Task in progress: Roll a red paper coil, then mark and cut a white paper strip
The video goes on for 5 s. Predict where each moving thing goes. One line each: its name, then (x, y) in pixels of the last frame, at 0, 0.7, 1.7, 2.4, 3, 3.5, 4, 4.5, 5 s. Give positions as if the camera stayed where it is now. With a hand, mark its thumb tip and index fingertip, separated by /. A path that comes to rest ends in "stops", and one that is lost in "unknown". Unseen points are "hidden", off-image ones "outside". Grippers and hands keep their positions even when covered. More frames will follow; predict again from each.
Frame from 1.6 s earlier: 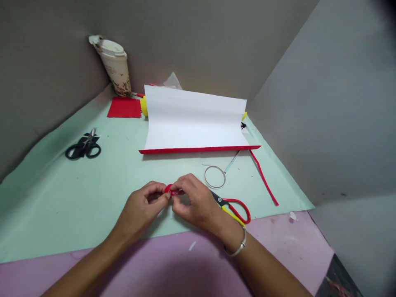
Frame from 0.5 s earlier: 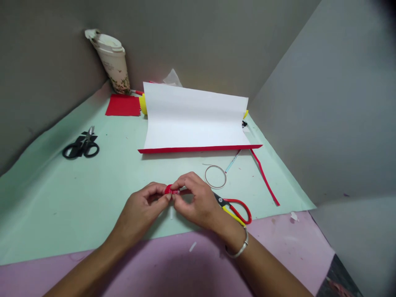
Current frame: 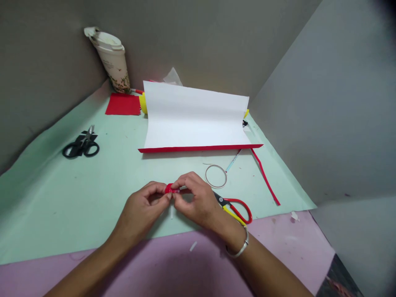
left hand: (174, 193)/(172, 196) (174, 191)/(172, 191) (172, 186)/(172, 196) (172, 186)/(173, 197) (175, 188)/(173, 197) (174, 188)/(173, 196) (175, 192)/(168, 194) (176, 192)/(170, 199) (173, 188)/(169, 184)
right hand: (178, 195)/(172, 192) (176, 192)/(171, 190) (170, 196)/(168, 188) (170, 197)/(167, 188) (173, 194)/(173, 188) (174, 195)/(175, 188) (176, 195)/(176, 187) (177, 196)/(175, 188) (180, 189)/(180, 183)

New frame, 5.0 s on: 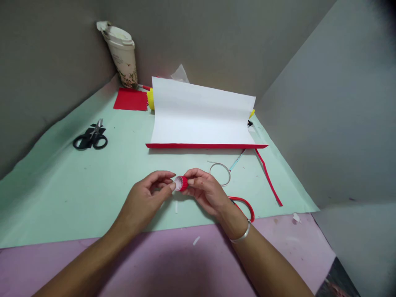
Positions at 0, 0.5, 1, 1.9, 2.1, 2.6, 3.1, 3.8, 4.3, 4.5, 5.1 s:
red paper coil: (180, 183) (172, 188) (174, 190) (173, 189) (173, 189) (173, 184) stops
left hand: (180, 182)/(175, 178) (175, 184)/(172, 184) (177, 185)/(173, 185) (176, 185)/(173, 185) (177, 184)/(173, 184) (178, 182)/(170, 177) (176, 180)/(170, 178) (175, 181)/(169, 180) (176, 178)/(175, 185) stops
right hand: (186, 183)/(186, 178) (179, 186)/(177, 183) (176, 189)/(176, 184) (177, 190)/(174, 184) (177, 188)/(176, 183) (170, 194)/(170, 178) (174, 190)/(172, 180) stops

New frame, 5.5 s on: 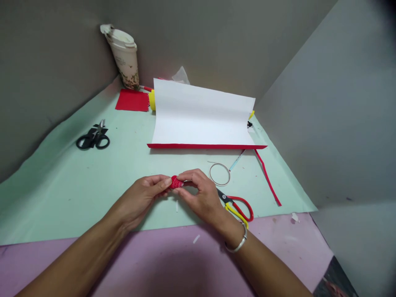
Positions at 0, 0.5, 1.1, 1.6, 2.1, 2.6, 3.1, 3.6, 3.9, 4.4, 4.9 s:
left hand: (178, 178)/(174, 190) (178, 178)/(174, 190) (177, 177)/(175, 189) (180, 179)/(175, 189) (178, 178)/(175, 188) (176, 177)/(178, 187) (178, 181)/(175, 191) (179, 181)/(177, 187) (181, 182)/(177, 187) (179, 182)/(176, 188) (175, 188)/(174, 189)

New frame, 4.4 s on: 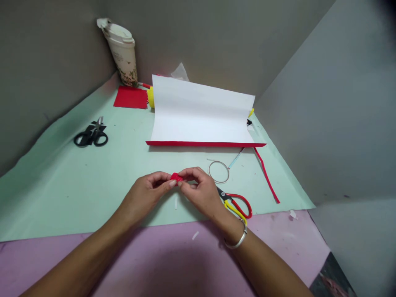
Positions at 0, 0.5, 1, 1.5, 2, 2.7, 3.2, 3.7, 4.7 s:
left hand: (178, 180)/(175, 185) (173, 186)/(173, 187) (172, 189)/(173, 189) (174, 185)/(174, 188) (175, 182)/(174, 184) (175, 176)/(178, 182) (176, 176)/(179, 182) (176, 181)/(178, 182) (172, 178)/(176, 178)
right hand: (179, 184)/(178, 178) (178, 185)/(179, 178) (177, 187)/(179, 180) (178, 187)/(179, 181) (177, 186)/(176, 179) (173, 187)/(172, 176) (174, 188)/(172, 179) (176, 181)/(172, 177) (178, 174)/(175, 171)

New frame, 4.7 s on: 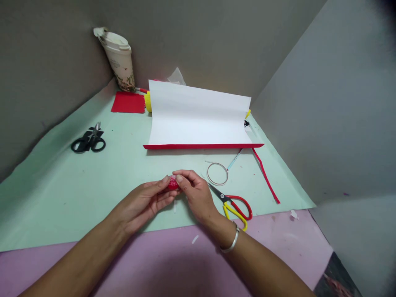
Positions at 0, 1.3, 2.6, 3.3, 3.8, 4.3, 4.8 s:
red paper coil: (173, 182) (174, 178) (161, 175) (128, 144) (112, 129) stops
large white paper sheet with red back: (199, 118) (199, 118) (199, 118) (196, 121) (186, 128) (178, 140) (177, 137)
left hand: (170, 181)/(174, 181) (174, 178)/(173, 184) (167, 173)/(166, 173) (131, 124)/(126, 119) (160, 164)/(166, 169) (148, 179)/(152, 184) (145, 179)/(145, 181)
right hand: (176, 178)/(173, 175) (170, 186)/(169, 175) (172, 195)/(170, 175) (198, 153)/(195, 153) (190, 166)/(188, 166) (221, 195)/(219, 189) (246, 213)/(238, 198)

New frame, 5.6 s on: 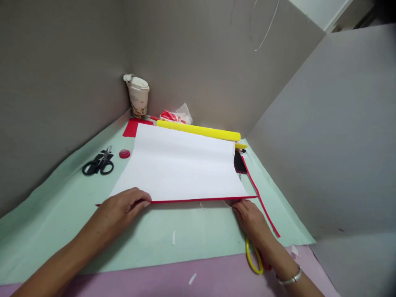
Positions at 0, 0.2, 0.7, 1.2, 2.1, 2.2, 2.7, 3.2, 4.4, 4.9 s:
red and yellow scissors: (253, 247) (253, 247) (253, 247) (253, 247) (253, 247) (253, 247) (253, 247) (253, 247) (253, 247) (256, 237)
long red paper strip: (259, 196) (259, 196) (259, 196) (259, 196) (259, 196) (259, 196) (259, 196) (259, 196) (262, 180) (247, 213)
left hand: (149, 201)/(150, 204) (149, 204)/(148, 208) (151, 211)/(153, 216) (149, 214)/(152, 222) (148, 214)/(152, 221) (148, 215)/(152, 221) (149, 214)/(152, 221) (148, 212)/(152, 221) (137, 204)/(138, 209) (137, 204)/(138, 209)
right hand: (236, 206)/(232, 209) (242, 206)/(238, 207) (148, 172)/(143, 169) (125, 158)/(122, 163) (120, 156)/(121, 155) (121, 157)/(121, 158) (121, 157)/(123, 159) (123, 151)/(125, 156) (268, 190)/(267, 192) (257, 224)/(257, 226)

